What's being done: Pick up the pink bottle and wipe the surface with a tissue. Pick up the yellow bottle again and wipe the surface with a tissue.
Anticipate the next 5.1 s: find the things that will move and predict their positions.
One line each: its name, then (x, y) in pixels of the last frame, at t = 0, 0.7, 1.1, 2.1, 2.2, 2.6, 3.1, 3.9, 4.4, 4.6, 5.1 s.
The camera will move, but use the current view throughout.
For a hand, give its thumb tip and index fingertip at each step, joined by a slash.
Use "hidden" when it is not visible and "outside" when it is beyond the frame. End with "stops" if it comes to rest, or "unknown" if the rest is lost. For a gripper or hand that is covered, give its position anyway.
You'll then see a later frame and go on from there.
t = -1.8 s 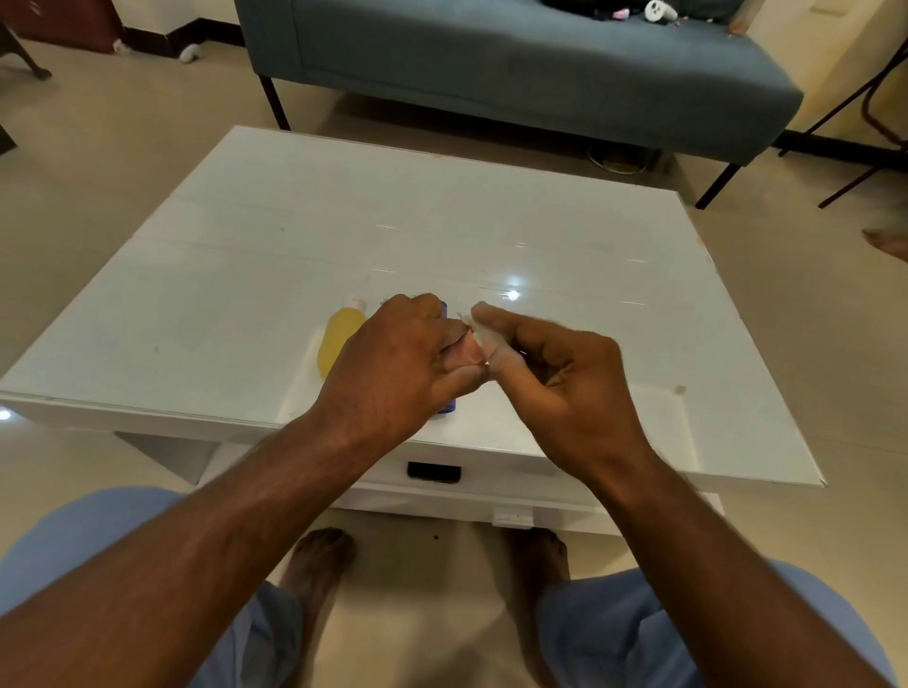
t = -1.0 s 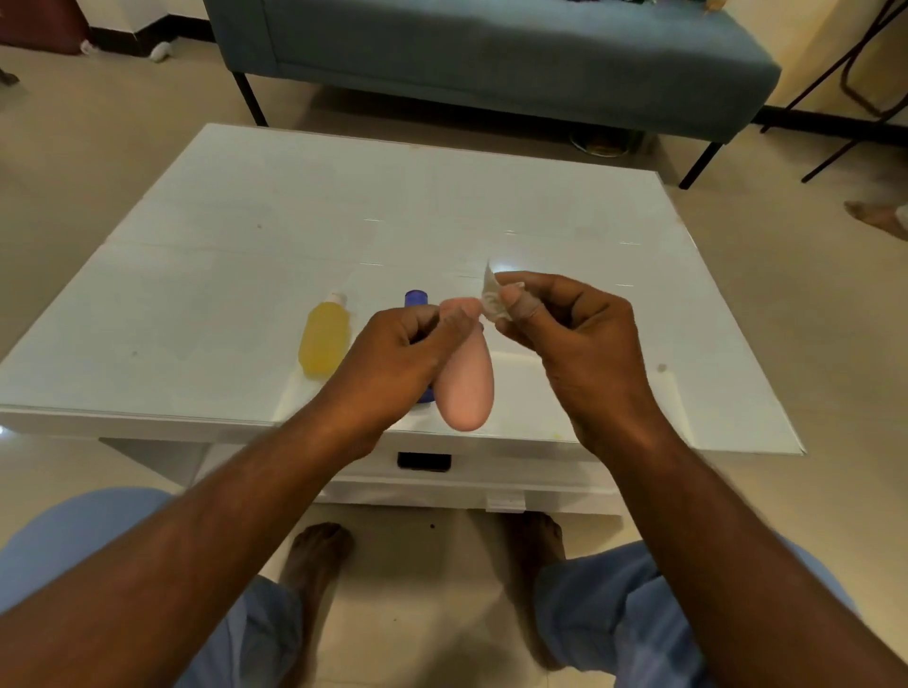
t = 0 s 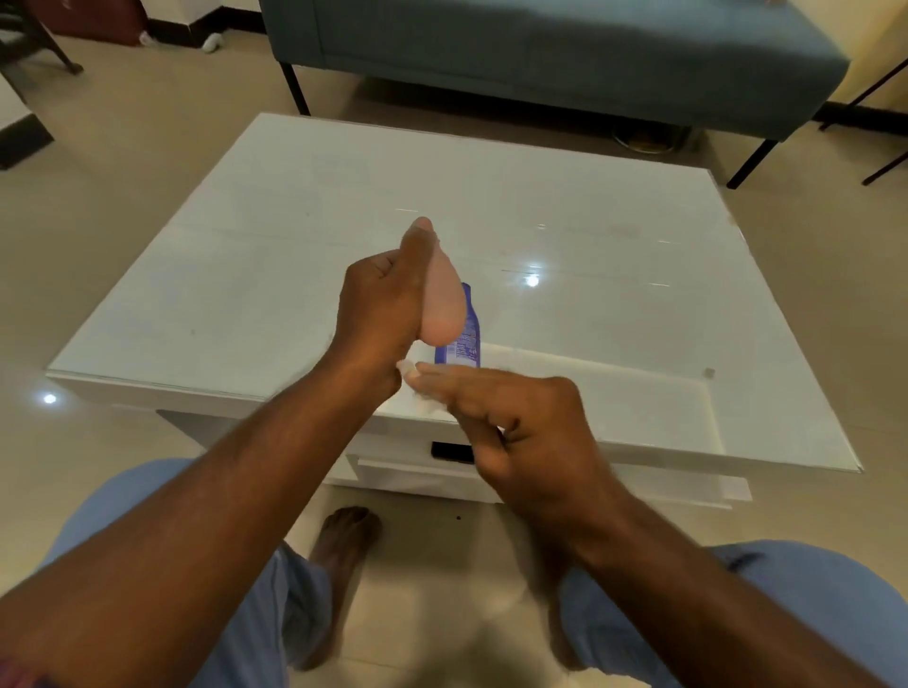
pink bottle: (441, 295) (475, 325) (464, 342) (441, 328) (443, 328) (468, 336) (459, 314) (502, 341) (519, 354) (527, 353) (527, 353)
yellow bottle: (371, 320) (371, 320) (371, 320) (371, 320) (371, 320) (371, 320) (371, 320) (371, 320) (381, 311) (384, 308) (391, 300)
crumpled white tissue: (416, 377) (558, 275) (502, 303) (426, 339) (427, 348) (502, 293) (437, 327) (518, 358) (553, 372) (558, 376) (560, 356)
left hand: (423, 217)/(441, 263) (461, 265)/(501, 300) (473, 263)/(499, 305) (420, 262)/(468, 292) (424, 259)/(471, 291) (439, 249)/(481, 281) (421, 246)/(465, 268) (448, 271)/(450, 287) (448, 330)/(424, 292) (437, 349)/(405, 297) (414, 317)/(377, 272)
right hand: (457, 391)/(428, 358) (578, 284)/(573, 251) (525, 317)/(516, 287) (460, 365)/(445, 341) (453, 369)/(450, 347) (465, 365)/(502, 281) (463, 364)/(443, 337) (518, 347)/(528, 356) (528, 363)/(549, 368) (539, 373)/(560, 374) (555, 364)/(559, 341)

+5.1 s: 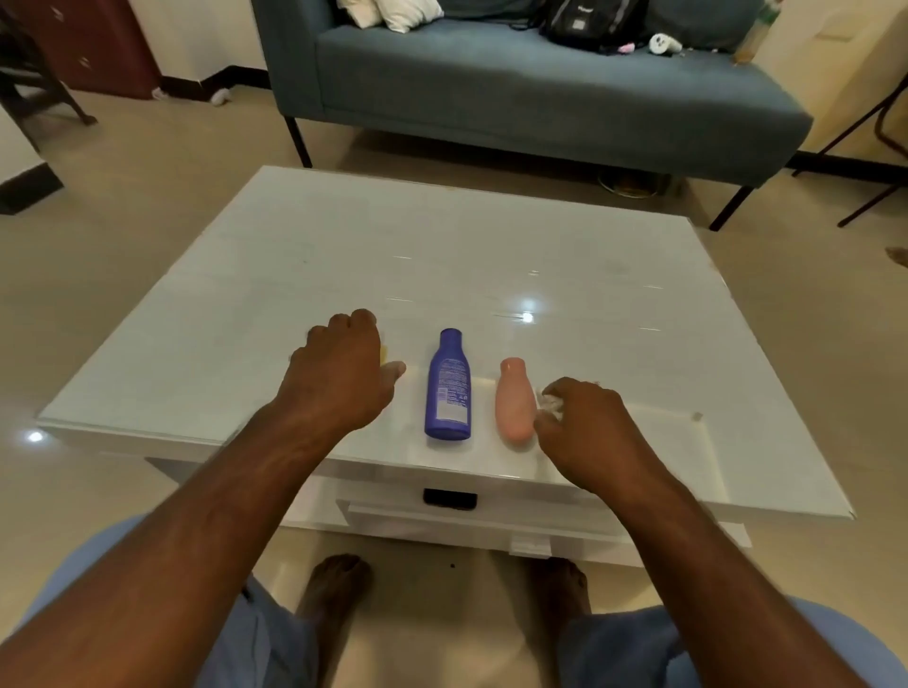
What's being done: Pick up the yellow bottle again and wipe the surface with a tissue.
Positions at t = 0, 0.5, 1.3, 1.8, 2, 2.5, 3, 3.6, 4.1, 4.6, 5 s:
yellow bottle: (382, 355) (360, 356) (506, 392) (448, 374) (429, 377) (440, 373) (436, 379) (448, 389) (448, 383) (434, 372) (444, 381)
crumpled white tissue: (549, 403) (541, 387) (525, 373) (477, 367) (457, 378) (478, 370) (464, 371) (471, 400) (473, 367) (461, 410) (463, 405)
left hand: (405, 366)/(369, 322) (374, 396)/(344, 342) (485, 388)/(493, 401) (434, 329)/(479, 367) (415, 319)/(460, 351) (428, 314)/(469, 343) (423, 321)/(457, 358) (429, 325)/(448, 356) (428, 325)/(463, 354) (410, 322)/(465, 356) (409, 328)/(463, 352)
right hand: (543, 412)/(548, 387) (545, 408)/(534, 382) (510, 376)/(499, 354) (488, 383)/(469, 328) (466, 395)/(457, 361) (481, 380)/(477, 363) (475, 368)/(471, 357) (476, 390)/(481, 369) (491, 376)/(476, 346) (458, 394)/(460, 384) (463, 382)/(465, 378)

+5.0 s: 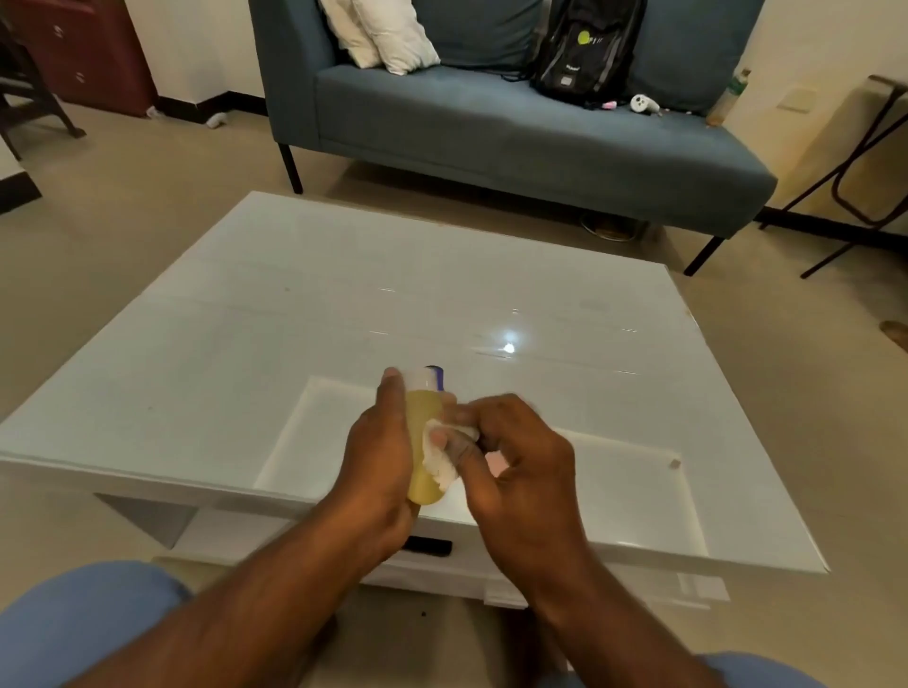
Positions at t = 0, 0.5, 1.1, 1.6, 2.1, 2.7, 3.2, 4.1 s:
yellow bottle: (423, 438) (429, 443) (407, 429) (407, 401) (430, 434) (442, 439) (440, 442) (411, 421)
crumpled white tissue: (441, 452) (449, 435) (424, 491) (405, 531) (464, 437) (444, 486) (456, 462) (433, 494)
left hand: (390, 369)/(444, 395) (394, 371)/(435, 398) (378, 367)/(435, 397) (372, 335)/(437, 370) (397, 354)/(453, 393) (414, 368)/(471, 415) (406, 361)/(459, 404) (384, 345)/(438, 386)
right hand: (442, 428)/(445, 424) (473, 431)/(455, 401) (417, 493)/(418, 478) (388, 536)/(381, 515) (458, 446)/(463, 431) (434, 489)/(446, 492) (446, 473)/(466, 470) (429, 503)/(441, 498)

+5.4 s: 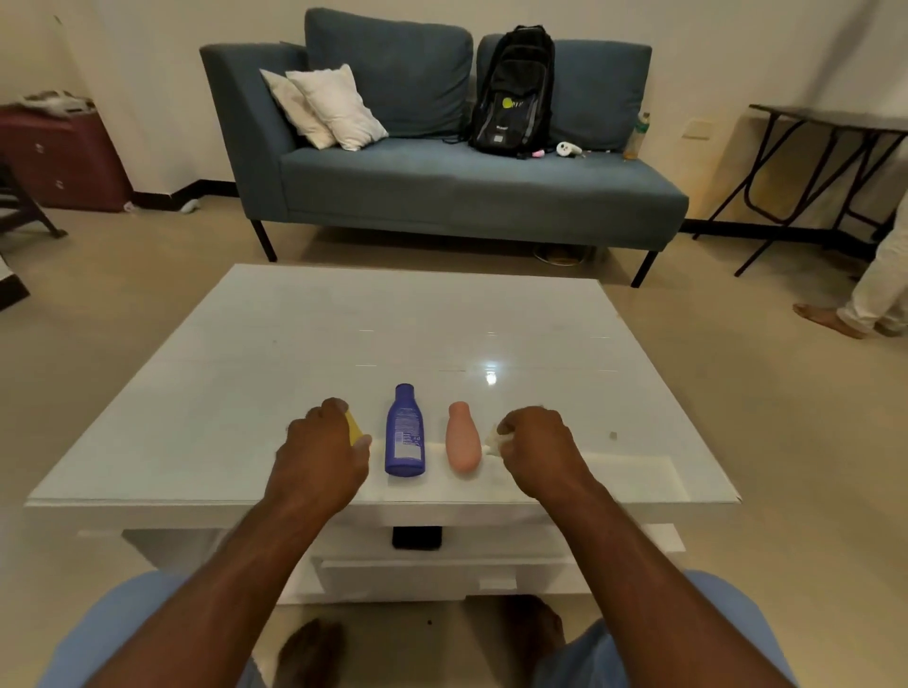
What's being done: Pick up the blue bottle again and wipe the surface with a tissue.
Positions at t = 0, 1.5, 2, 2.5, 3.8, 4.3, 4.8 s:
yellow bottle: (350, 428) (327, 438) stops
blue bottle: (404, 433) (450, 434) (456, 437) (433, 497) (393, 403) (393, 430) hidden
crumpled white tissue: (497, 444) (451, 396) (455, 392) hidden hidden hidden hidden
left hand: (369, 437)/(342, 407) (444, 452)/(459, 427) (468, 448)/(472, 434) (473, 488)/(472, 460) (393, 378)/(423, 376) (409, 394)/(380, 365) (402, 435)/(407, 415)
right hand: (516, 446)/(504, 432) (464, 377)/(457, 420) (470, 373)/(436, 370) (447, 382)/(429, 365) (387, 426)/(405, 377) (468, 467)/(479, 380) (460, 451)/(474, 401)

